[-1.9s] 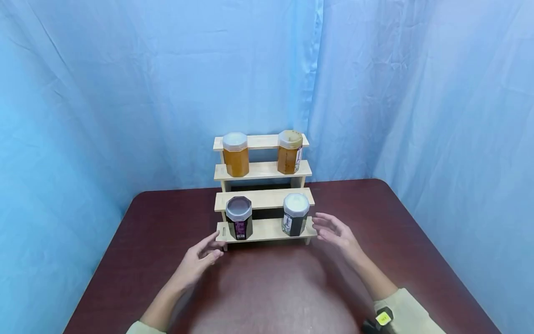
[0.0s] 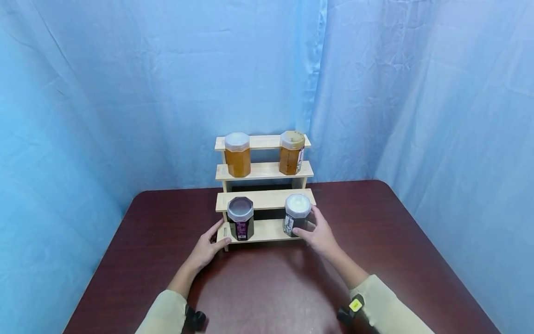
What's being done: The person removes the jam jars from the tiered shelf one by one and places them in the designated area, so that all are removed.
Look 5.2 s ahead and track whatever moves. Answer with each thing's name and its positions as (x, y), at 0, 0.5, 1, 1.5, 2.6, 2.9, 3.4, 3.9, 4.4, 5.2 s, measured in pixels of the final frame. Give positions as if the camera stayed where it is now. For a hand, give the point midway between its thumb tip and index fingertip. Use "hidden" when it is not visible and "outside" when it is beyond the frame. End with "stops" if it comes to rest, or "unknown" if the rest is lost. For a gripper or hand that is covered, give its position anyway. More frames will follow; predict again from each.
dark jam jar with white lid: (297, 215) (298, 215) (300, 216) (315, 214) (342, 199) (343, 195) (342, 191) (337, 195) (334, 196) (333, 197)
right hand: (303, 215) (300, 214) (301, 214) (317, 211) (345, 196) (347, 192) (344, 188) (341, 191) (339, 193) (337, 195)

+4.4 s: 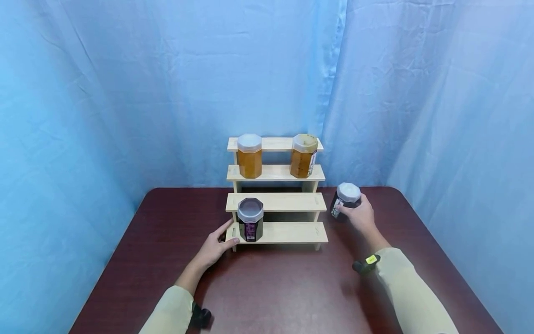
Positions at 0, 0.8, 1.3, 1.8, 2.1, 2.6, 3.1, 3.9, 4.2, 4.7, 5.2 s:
right hand: (350, 198) (347, 201) (348, 201) (348, 201) (348, 201) (350, 202) (357, 194) (320, 193) (302, 200) (276, 212) (258, 217)

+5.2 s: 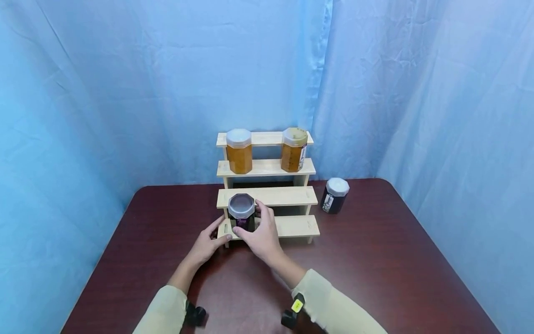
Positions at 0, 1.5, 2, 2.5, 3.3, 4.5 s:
dark jam jar with purple label: (242, 215) (245, 215) (262, 215) (287, 211) (346, 194) (378, 187)
right hand: (250, 212) (248, 213) (262, 212) (287, 208) (345, 193) (377, 184)

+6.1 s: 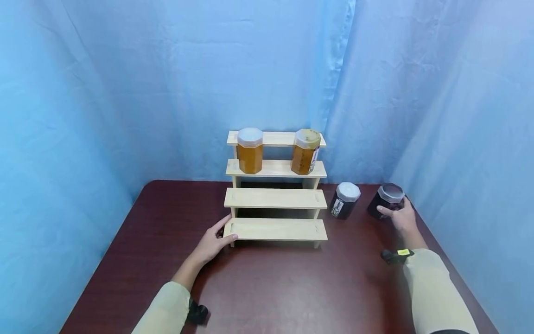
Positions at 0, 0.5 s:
right hand: (391, 198) (390, 169)

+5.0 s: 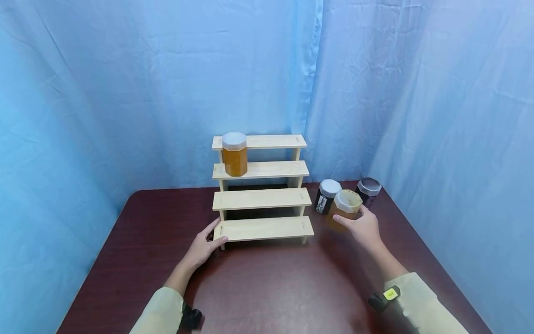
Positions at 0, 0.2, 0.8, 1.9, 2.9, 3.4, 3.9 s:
amber jam jar with stained lid: (344, 211) (343, 214) (341, 220) (340, 224) (340, 227) stops
right hand: (345, 208) (345, 211) (344, 215) (342, 222) (344, 223) (347, 220) (345, 193)

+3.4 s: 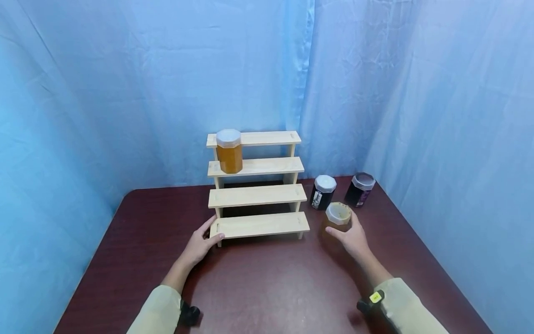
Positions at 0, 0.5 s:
right hand: (342, 215) (340, 188)

